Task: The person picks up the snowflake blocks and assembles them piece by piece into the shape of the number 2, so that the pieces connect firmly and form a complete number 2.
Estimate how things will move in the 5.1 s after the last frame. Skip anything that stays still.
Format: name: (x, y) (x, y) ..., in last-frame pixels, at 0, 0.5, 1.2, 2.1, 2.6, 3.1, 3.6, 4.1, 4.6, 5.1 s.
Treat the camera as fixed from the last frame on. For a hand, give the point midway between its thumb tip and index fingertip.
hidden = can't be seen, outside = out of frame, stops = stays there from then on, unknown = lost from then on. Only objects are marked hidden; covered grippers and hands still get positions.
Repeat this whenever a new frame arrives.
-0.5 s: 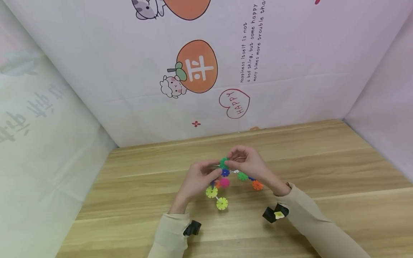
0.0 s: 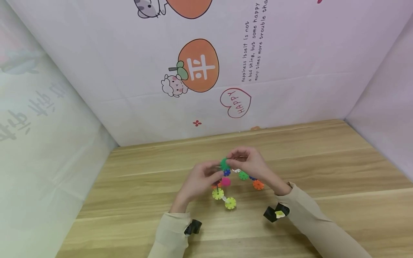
multicolored snowflake block chain: (218, 193) (215, 192) (214, 193) (215, 192) (215, 193) (215, 194) (217, 195) (218, 198) (218, 201) (216, 205)
dark green snowflake block: (225, 165) (222, 163) (219, 163) (218, 162) (218, 162) (217, 163) (218, 164) (220, 166) (221, 169) (218, 175)
pink snowflake block: (226, 182) (226, 182) (226, 182) (225, 182) (226, 181) (230, 166) (233, 161) (231, 162) (230, 165) (227, 170)
left hand: (229, 168) (225, 167) (221, 162) (220, 162) (221, 161) (221, 162) (222, 163) (224, 166) (226, 168) (223, 176)
right hand: (231, 160) (233, 156) (226, 177) (227, 183) (230, 182) (234, 166) (236, 161) (235, 164) (232, 168) (229, 173)

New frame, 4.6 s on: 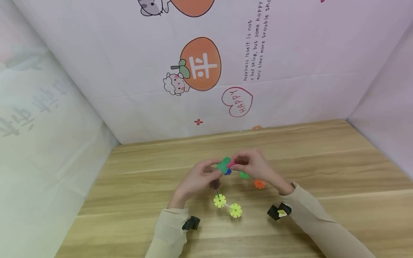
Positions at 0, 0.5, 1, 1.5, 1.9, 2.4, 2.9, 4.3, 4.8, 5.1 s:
dark green snowflake block: (223, 168) (219, 174) (218, 171) (220, 172) (218, 171) (216, 173) (215, 174) stops
pink snowflake block: (231, 164) (228, 169) (227, 169) (227, 169) (226, 170) (225, 173) stops
left hand: (227, 167) (224, 174) (227, 177) stops
right hand: (234, 167) (231, 172) (231, 171) (232, 171) (230, 171) (229, 173) (230, 174) (247, 176) (247, 177) (244, 173)

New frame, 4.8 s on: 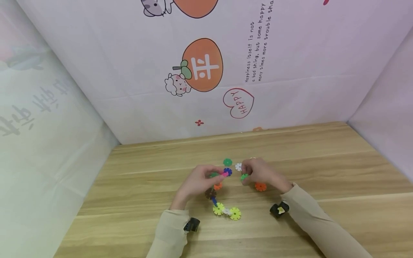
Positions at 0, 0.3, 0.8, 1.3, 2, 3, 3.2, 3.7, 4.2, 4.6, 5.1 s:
light green snowflake block: (244, 178) (243, 177) (236, 168) (233, 168) (231, 168) (230, 167) stops
right hand: (248, 178) (245, 174) (241, 166) (238, 168) (237, 168) (235, 168) (235, 168) (236, 167) (240, 164) (255, 179) (261, 186)

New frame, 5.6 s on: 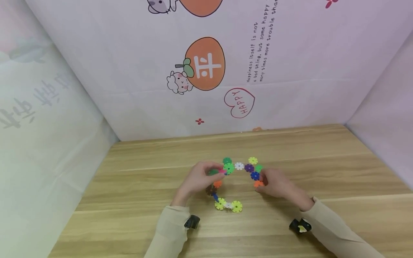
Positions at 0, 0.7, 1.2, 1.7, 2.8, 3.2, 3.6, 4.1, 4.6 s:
dark green snowflake block: (213, 172) (213, 173) (213, 173) (212, 172) (212, 174) (212, 184) (213, 183) (213, 185) (212, 188)
orange snowflake block: (259, 185) (250, 180) (239, 165) (237, 162) (236, 165) (235, 166) (233, 165) (233, 166) (232, 171)
right hand: (263, 187) (254, 178) (244, 165) (243, 162) (241, 166) (240, 166) (238, 166) (238, 167) (236, 172)

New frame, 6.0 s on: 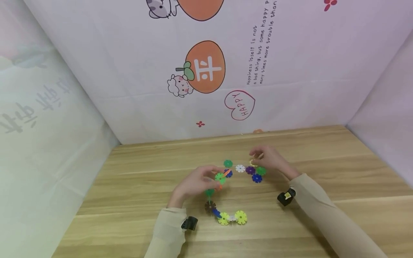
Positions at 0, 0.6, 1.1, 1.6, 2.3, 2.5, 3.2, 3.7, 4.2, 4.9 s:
multicolored snowflake block chain: (213, 209) (211, 208) (212, 208) (212, 206) (214, 206) (214, 205) (221, 213) (217, 213) (216, 213) (219, 215)
light green snowflake block: (220, 178) (219, 177) (220, 177) (221, 177) (223, 176) (223, 176) (227, 184) stops
yellow snowflake block: (254, 163) (253, 162) (253, 161) (241, 161) (238, 165) (237, 166) (236, 167) (236, 169) (236, 170) (239, 172)
left hand: (227, 178) (226, 176) (227, 177) (228, 176) (229, 176) (229, 176) (236, 176) stops
right hand: (255, 159) (257, 163) (258, 160) (245, 160) (241, 163) (240, 164) (239, 165) (239, 166) stops

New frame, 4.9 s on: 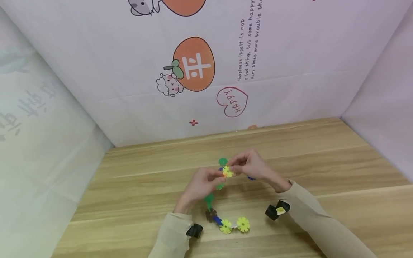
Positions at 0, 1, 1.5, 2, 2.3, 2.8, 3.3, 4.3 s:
light green snowflake block: (256, 168) (256, 168) (256, 168) (254, 167) (255, 166) (252, 163) (238, 158) (228, 165)
right hand: (233, 167) (246, 149) (257, 162) (259, 166) (261, 167) (256, 161) (243, 157) (234, 164)

